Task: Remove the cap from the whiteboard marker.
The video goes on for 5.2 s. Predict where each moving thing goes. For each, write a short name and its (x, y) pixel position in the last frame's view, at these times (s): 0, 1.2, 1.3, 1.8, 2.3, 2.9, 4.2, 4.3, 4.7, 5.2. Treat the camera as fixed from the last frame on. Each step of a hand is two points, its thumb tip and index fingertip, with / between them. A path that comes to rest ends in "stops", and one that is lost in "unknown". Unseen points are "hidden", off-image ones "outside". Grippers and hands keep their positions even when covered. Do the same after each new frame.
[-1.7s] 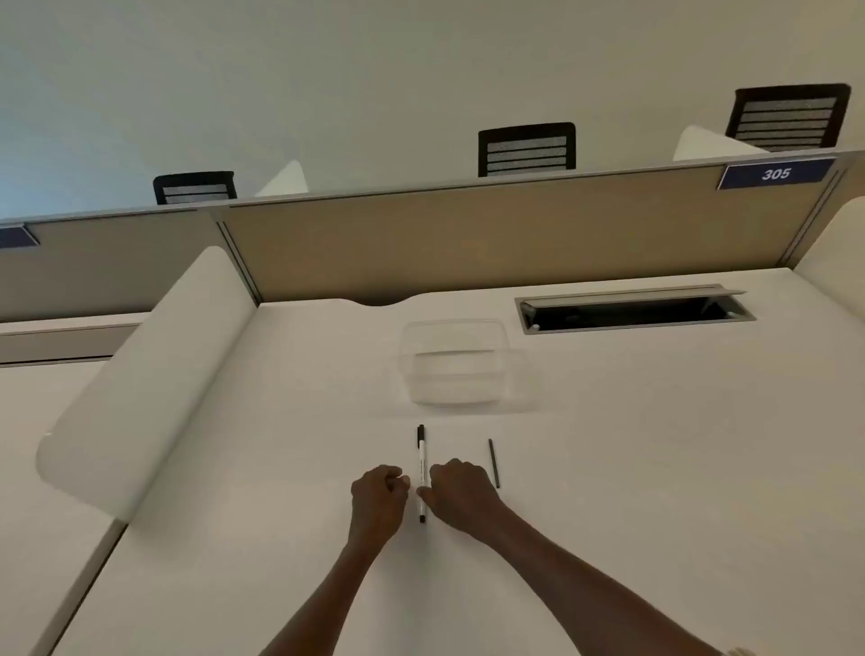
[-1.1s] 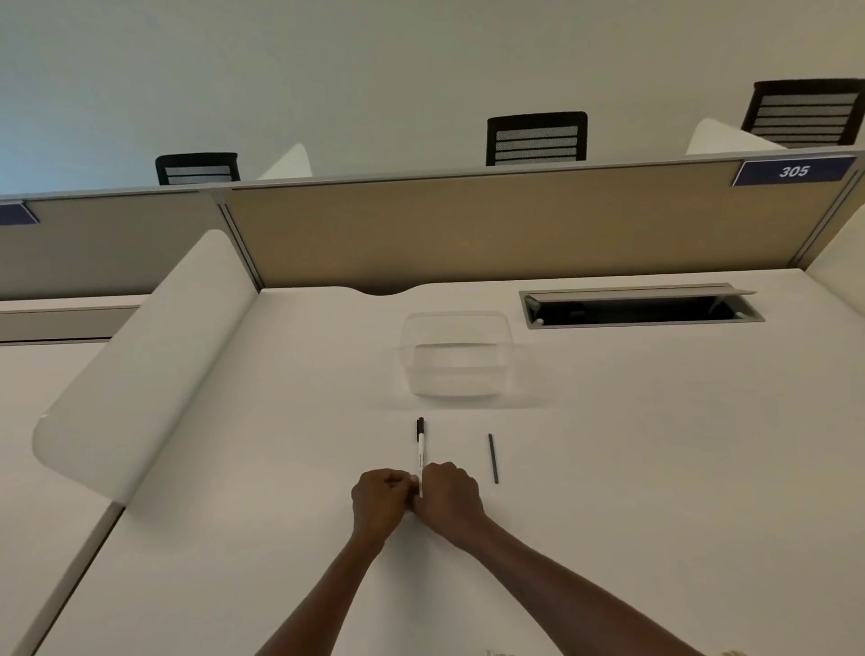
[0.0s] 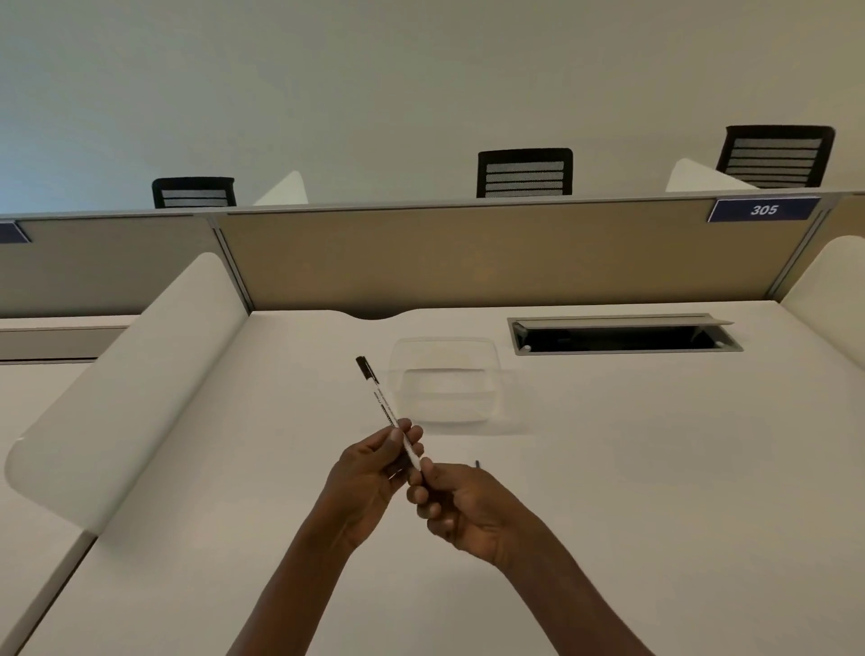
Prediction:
white whiteboard marker with black cap: (391, 417) (393, 364) (387, 365) (369, 385) (382, 362) (367, 377) (363, 347) (368, 344) (372, 344) (361, 358)
short black marker end plug: hidden (428, 421) (428, 419) (423, 414) (419, 409) hidden (417, 378) (422, 378) hidden hidden
left hand: (397, 434)/(413, 426) (397, 380)/(412, 371) (397, 381)/(412, 372) (390, 386)/(402, 386) (396, 376)/(410, 369) (396, 381)/(406, 381) (387, 356)/(399, 356) (391, 356)/(403, 354) (395, 359)/(402, 351) (390, 359)/(401, 360)
right hand: (419, 462)/(412, 480) (424, 410)/(411, 422) (423, 411)/(421, 421) (425, 412)/(423, 417) (414, 398)/(394, 415) (427, 413)/(422, 418) (423, 363)/(395, 388) (418, 367)/(391, 393) (419, 370)/(414, 389) (418, 384)/(416, 387)

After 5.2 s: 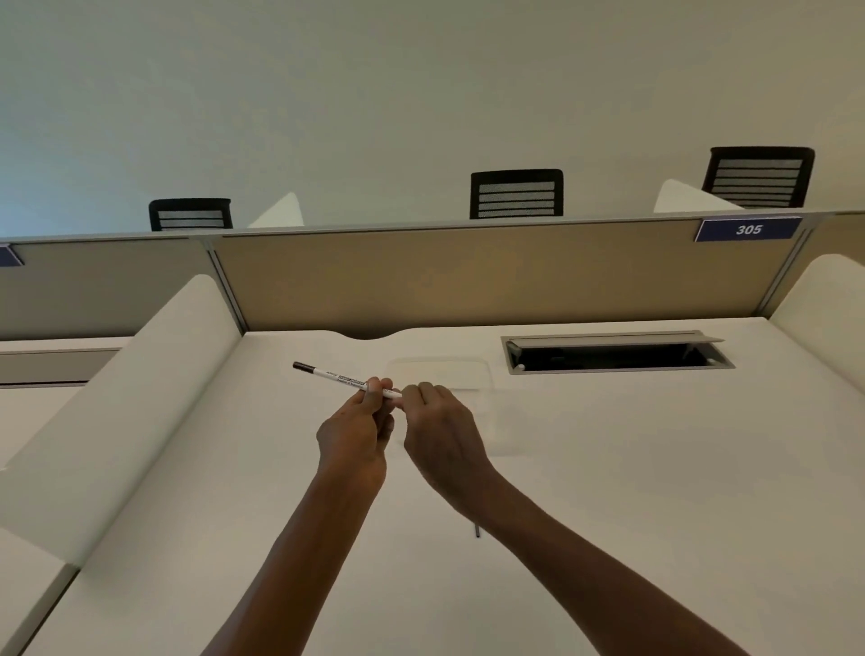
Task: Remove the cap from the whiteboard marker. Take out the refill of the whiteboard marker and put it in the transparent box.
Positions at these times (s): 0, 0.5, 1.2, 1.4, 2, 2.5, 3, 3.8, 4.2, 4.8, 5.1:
white whiteboard marker with black cap: (351, 383) (358, 365) (352, 366) (358, 353) (359, 362) (352, 371) (340, 376) (348, 395) (353, 406) (350, 415) (350, 423)
left hand: (381, 383)/(392, 384) (380, 380)/(388, 372) (378, 373)/(391, 373) (381, 367)/(390, 360) (388, 373)/(395, 367) (380, 373)/(391, 377) (373, 376)/(382, 378) (382, 380)/(390, 392) (406, 404)/(411, 367) (394, 399)/(402, 379) (396, 403)/(396, 384)
right hand: (410, 408)/(408, 411) (402, 391)/(396, 408) (416, 372)/(395, 404) (414, 377)/(392, 404) (413, 381)/(403, 405) (399, 388)/(410, 408) (405, 390)/(402, 403) (405, 388)/(403, 378) (413, 383)/(412, 383) (406, 377)/(406, 349) (411, 366)/(422, 405)

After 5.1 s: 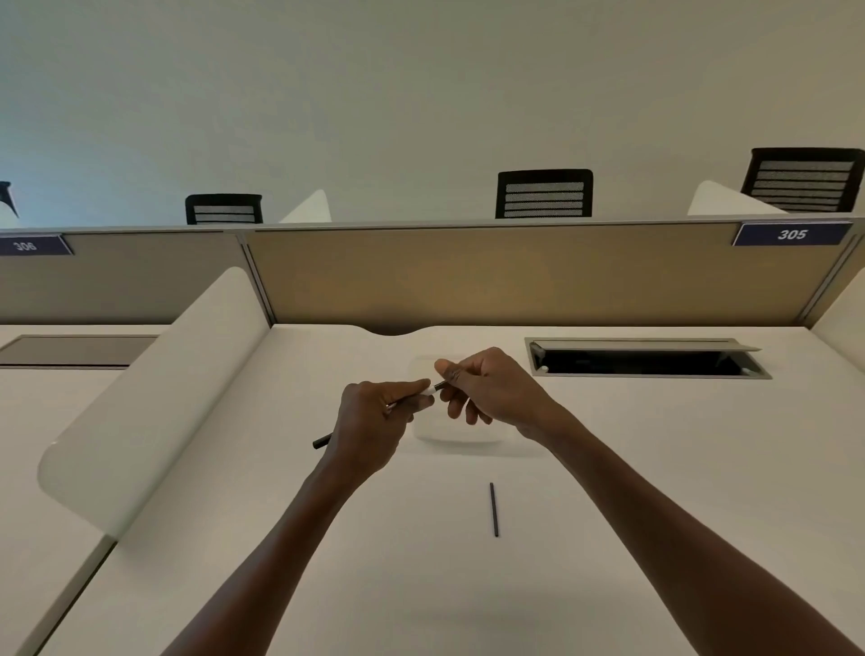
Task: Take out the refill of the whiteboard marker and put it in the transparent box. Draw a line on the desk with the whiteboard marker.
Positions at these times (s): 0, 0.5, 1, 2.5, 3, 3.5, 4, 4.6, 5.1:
white whiteboard marker with black cap: (376, 415) (375, 424) (375, 432) (382, 434) (381, 430) (376, 440) (383, 442) (386, 443) (421, 441)
short black marker end plug: (442, 385) (439, 389) (440, 393) (439, 390) (463, 401) (469, 494) (474, 499) stops
left hand: (422, 398)/(422, 379) (416, 406)/(420, 387) (416, 410)/(420, 392) (413, 419)/(419, 403) (407, 415)/(412, 403) (401, 427)/(405, 414) (409, 427)/(414, 414) (411, 432)/(415, 416) (436, 429)/(443, 412)
right hand: (438, 362)/(448, 401) (435, 365)/(449, 397) (434, 366)/(448, 397) (454, 389)/(442, 380) (475, 412)/(472, 410) (475, 502)/(476, 504) (478, 503)/(485, 503) (474, 487)/(482, 504) (454, 462)/(455, 480)

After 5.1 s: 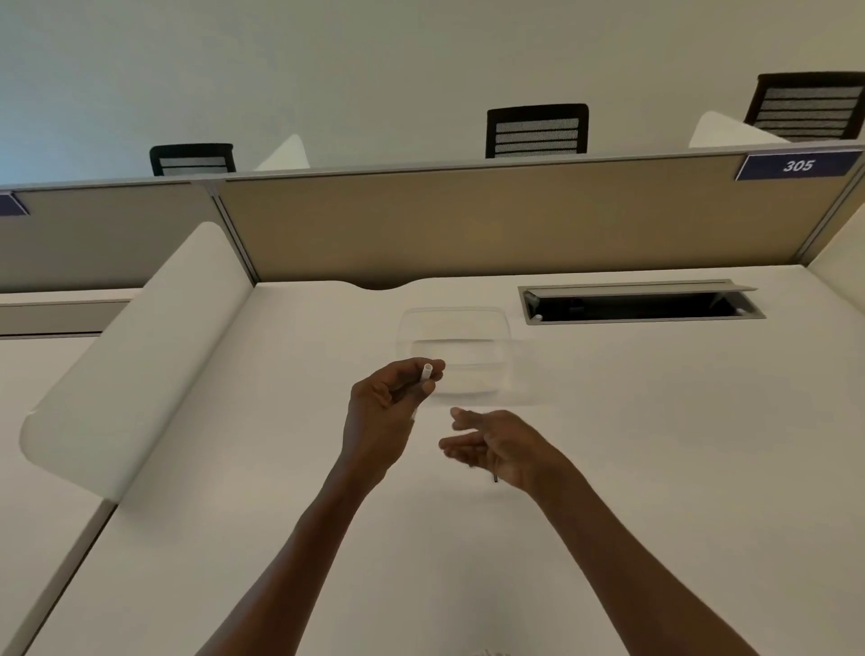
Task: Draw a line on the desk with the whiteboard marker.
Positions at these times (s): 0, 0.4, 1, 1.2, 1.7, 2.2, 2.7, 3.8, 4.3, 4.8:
white whiteboard marker with black cap: (415, 394) (440, 399) (460, 419) (441, 404) (401, 422) (394, 422) (397, 431) (389, 435) (394, 434) (385, 427)
left hand: (430, 381)/(437, 363) (449, 392)/(456, 371) (367, 455)/(343, 427) (363, 468)/(336, 440) (364, 467)/(343, 440) stops
right hand: (450, 413)/(452, 430) (442, 404)/(434, 405) (470, 412)/(502, 394) (443, 400)/(461, 370) (401, 427)/(396, 394) (399, 422)/(392, 389) (397, 432)/(389, 399) (390, 435)/(379, 404) (395, 432)/(388, 400) (386, 425)/(376, 395)

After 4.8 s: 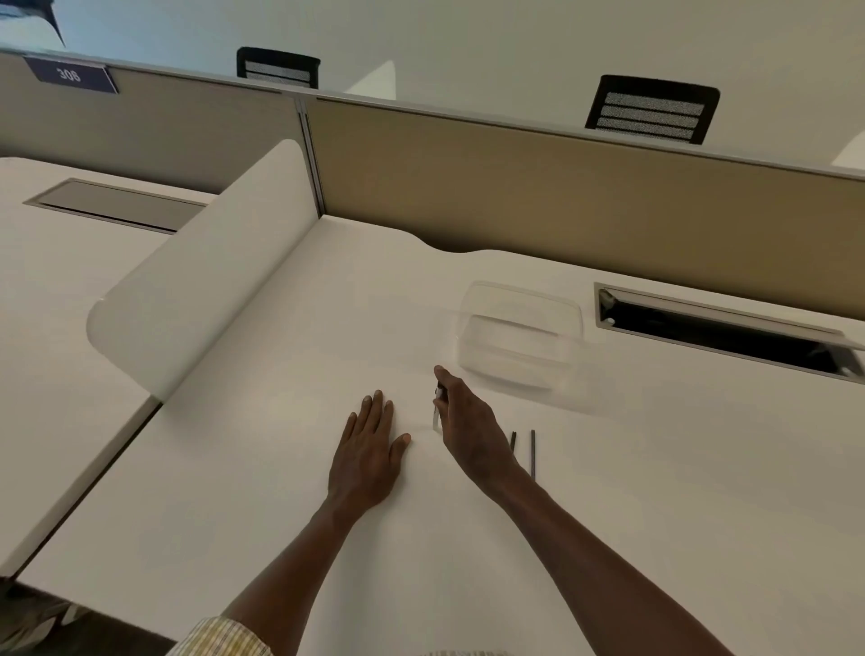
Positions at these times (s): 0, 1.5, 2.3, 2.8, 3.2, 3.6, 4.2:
white whiteboard marker with black cap: (438, 403) (446, 415) (443, 411) (444, 401) (441, 384) (451, 360) (461, 365)
thin dark marker refill: hidden hidden hidden (435, 435) (433, 424) (426, 408) (426, 408)
right hand: (438, 401)/(437, 368) (446, 414)/(447, 380) (441, 413)/(442, 377) (444, 401)/(447, 364) (440, 386)/(445, 348) (450, 360)/(460, 320) (458, 369)/(468, 328)

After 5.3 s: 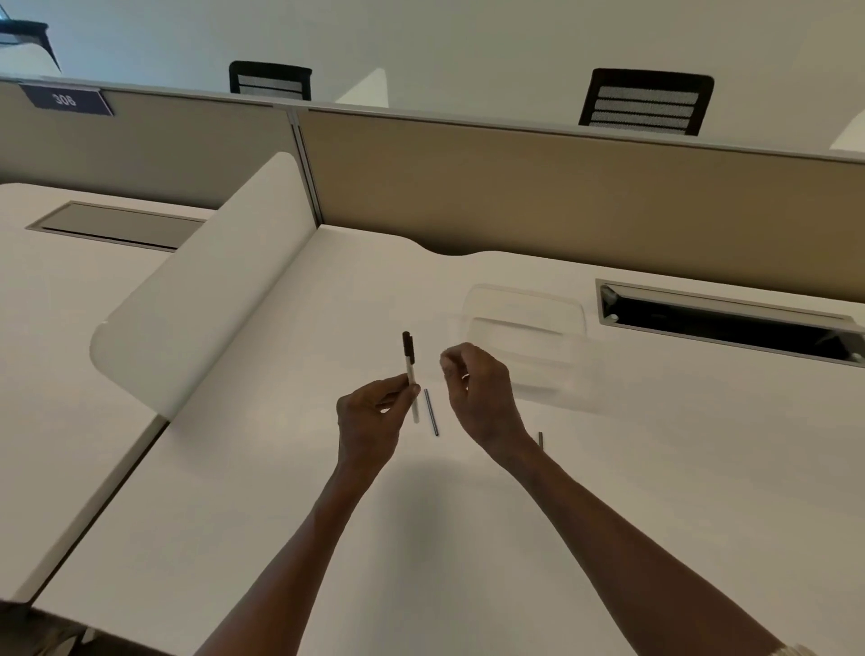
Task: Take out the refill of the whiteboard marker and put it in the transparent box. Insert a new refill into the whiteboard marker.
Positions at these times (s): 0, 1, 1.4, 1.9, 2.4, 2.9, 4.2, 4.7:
white whiteboard marker with black cap: (411, 376) (388, 377) (400, 368) (411, 378) (420, 383) (430, 393) (450, 442) (451, 441)
thin dark marker refill: (431, 413) (437, 389) (488, 318) (510, 338) (511, 350) stops
left hand: (415, 390)/(411, 377) (397, 386)/(393, 378) (408, 377)/(405, 370) (420, 384)/(419, 381) (428, 388)/(430, 387) (430, 396)/(437, 394) (462, 443)/(471, 424) (463, 440)/(472, 422)
right hand: (449, 359)/(446, 359) (442, 399)/(448, 411) (496, 325)/(502, 335) (517, 338)/(523, 336) (513, 317)/(513, 325) (453, 429)/(453, 409) (548, 414)/(539, 423) (536, 447)/(554, 450)

